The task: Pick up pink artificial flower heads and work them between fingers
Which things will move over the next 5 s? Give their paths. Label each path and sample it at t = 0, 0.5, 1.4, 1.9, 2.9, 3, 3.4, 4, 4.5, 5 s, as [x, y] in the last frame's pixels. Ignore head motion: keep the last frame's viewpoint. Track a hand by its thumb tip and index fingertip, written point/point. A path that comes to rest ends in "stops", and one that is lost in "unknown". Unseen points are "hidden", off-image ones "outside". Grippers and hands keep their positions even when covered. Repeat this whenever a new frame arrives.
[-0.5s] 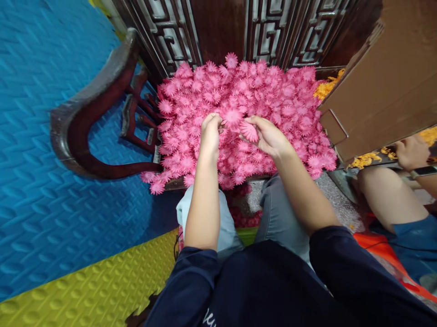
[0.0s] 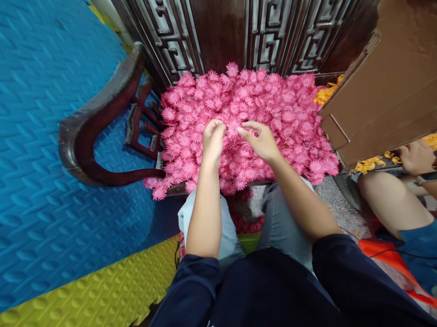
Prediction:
pink artificial flower head: [233, 125] [238, 126] [237, 122] [237, 121] [237, 123] [237, 124] [241, 125] [241, 126] [228, 122] [190, 113]
stack of pink flower heads: [250, 134] [253, 140] hidden hidden hidden hidden [252, 142] [253, 144] [254, 143] [259, 138]
left hand: [225, 123]/[223, 129] [246, 126]/[236, 128] [243, 121]/[234, 124] [237, 121]/[230, 122] [237, 122]/[231, 119] [237, 122]/[227, 114] [244, 122]/[242, 128] [242, 123]/[240, 129] [221, 113]/[227, 120] [181, 114]/[187, 118]
right hand: [237, 128]/[240, 130] [244, 124]/[246, 133] [240, 126]/[242, 129] [242, 126]/[242, 128] [238, 128]/[239, 130] [241, 126]/[240, 129] [241, 127]/[242, 128] [240, 129]/[242, 129] [242, 127]/[244, 128] [251, 123]/[251, 122]

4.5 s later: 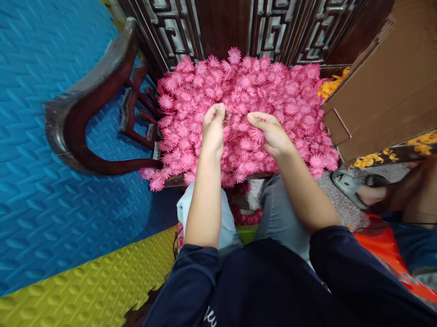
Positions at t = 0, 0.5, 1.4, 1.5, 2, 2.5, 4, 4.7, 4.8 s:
pink artificial flower head: [230, 111] [189, 101] hidden hidden hidden hidden hidden hidden hidden
stack of pink flower heads: [257, 134] [261, 130] [254, 132] [256, 131] [266, 127] [254, 136] [258, 133] [255, 130] [255, 129]
left hand: [223, 100]/[229, 109] [180, 101]/[185, 106] [229, 111]/[228, 116] [226, 105]/[223, 113] [181, 101]/[183, 105] [243, 120]/[238, 121] [241, 111]/[238, 121] [216, 100]/[220, 105] [215, 100]/[217, 103]
right hand: [245, 117]/[246, 118] [254, 113]/[254, 112] [245, 119]/[244, 120] [248, 115]/[246, 118] [261, 111]/[258, 111] [244, 123]/[243, 123] [246, 116]/[247, 118] [244, 110]/[243, 115] [244, 110]/[243, 115]

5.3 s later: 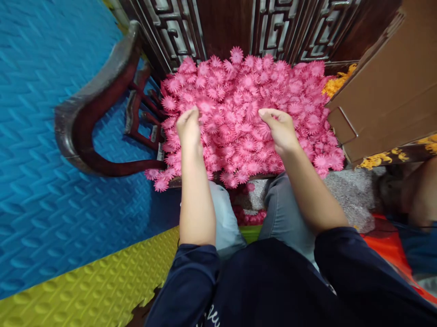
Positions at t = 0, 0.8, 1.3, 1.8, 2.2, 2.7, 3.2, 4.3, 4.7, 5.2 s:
stack of pink flower heads: [265, 130] [265, 130] [254, 134] [255, 132] [257, 133] [256, 134] stops
left hand: [191, 103]/[194, 109] [210, 104]/[211, 108] [207, 110]/[210, 110] [241, 117]/[240, 114] [245, 114]/[243, 116] [243, 116]/[244, 118] [243, 114]/[239, 120] [249, 117]/[244, 121] [246, 119]/[244, 122] [243, 121]/[243, 123]
right hand: [260, 109]/[258, 111] [257, 115]/[254, 117] [253, 136]/[253, 133] [247, 121]/[245, 122] [245, 116]/[243, 119] [244, 116]/[243, 119] [242, 119]/[242, 122] [248, 116]/[246, 117] [246, 119]/[246, 119] [246, 121]/[246, 121]

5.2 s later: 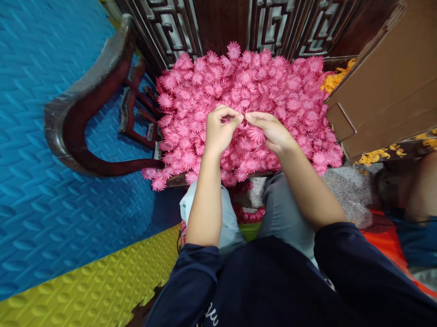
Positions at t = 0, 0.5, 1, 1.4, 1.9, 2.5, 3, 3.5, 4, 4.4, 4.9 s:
pink artificial flower head: [244, 118] [244, 118] [244, 113] [245, 110] [244, 111] [244, 110] [236, 112] hidden hidden hidden hidden
left hand: [241, 118]/[241, 120] [237, 116]/[238, 118] [243, 108]/[239, 112] [244, 116]/[237, 106] [241, 119]/[240, 115] [247, 112]/[242, 118] [232, 106]/[228, 116] [257, 122]/[251, 123] [244, 111]/[241, 114] [244, 116]/[244, 115] [250, 114]/[248, 115]
right hand: [244, 117]/[244, 118] [249, 110]/[247, 112] [243, 114]/[248, 122] [243, 113]/[250, 124] [244, 115]/[252, 124] [243, 114]/[249, 124] [250, 105]/[249, 116] [255, 102]/[252, 112] [260, 99]/[254, 110] [251, 105]/[249, 115] [250, 106]/[251, 116]

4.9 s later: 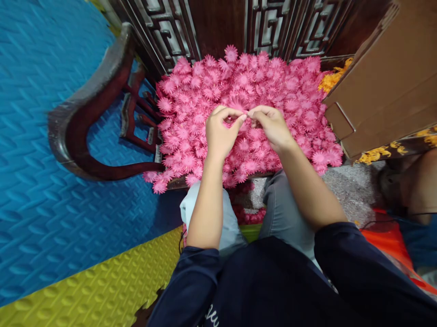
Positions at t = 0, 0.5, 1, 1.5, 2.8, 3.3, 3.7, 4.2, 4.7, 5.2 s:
left hand: [247, 116]/[245, 117] [243, 116]/[244, 122] [241, 111]/[241, 117] [246, 110]/[244, 116] [240, 116]/[236, 121] [239, 110]/[233, 120] [236, 105]/[240, 114] [240, 111]/[238, 117] [220, 101]/[219, 112] [228, 111]/[222, 107]
right hand: [247, 108]/[248, 118] [244, 110]/[248, 120] [244, 111]/[246, 116] [245, 110]/[245, 111] [242, 117]/[241, 115] [241, 114]/[239, 116] [240, 112]/[240, 117] [239, 112]/[240, 119] [248, 107]/[248, 119] [243, 115]/[245, 120]

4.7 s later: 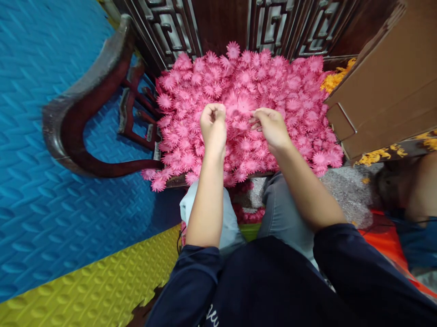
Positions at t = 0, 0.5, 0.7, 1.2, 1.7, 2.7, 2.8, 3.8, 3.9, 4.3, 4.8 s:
pink artificial flower head: [242, 105] [239, 111] [243, 113] [244, 112] [241, 112] [244, 110] [245, 112] [244, 112] [242, 113] stops
left hand: [222, 98]/[220, 110] [230, 109]/[224, 105] [243, 114]/[241, 112] [244, 111]/[243, 115] [237, 114]/[239, 117] [245, 111]/[243, 116] [248, 111]/[243, 115] [204, 99]/[204, 107] [213, 101]/[211, 109] [221, 100]/[219, 108] [228, 104]/[217, 101]
right hand: [250, 105]/[249, 118] [245, 113]/[247, 119] [243, 116]/[244, 120] [243, 115]/[246, 119] [241, 116]/[244, 120] [246, 110]/[244, 116] [247, 110]/[245, 115] [252, 109]/[253, 113] [248, 110]/[250, 116] stops

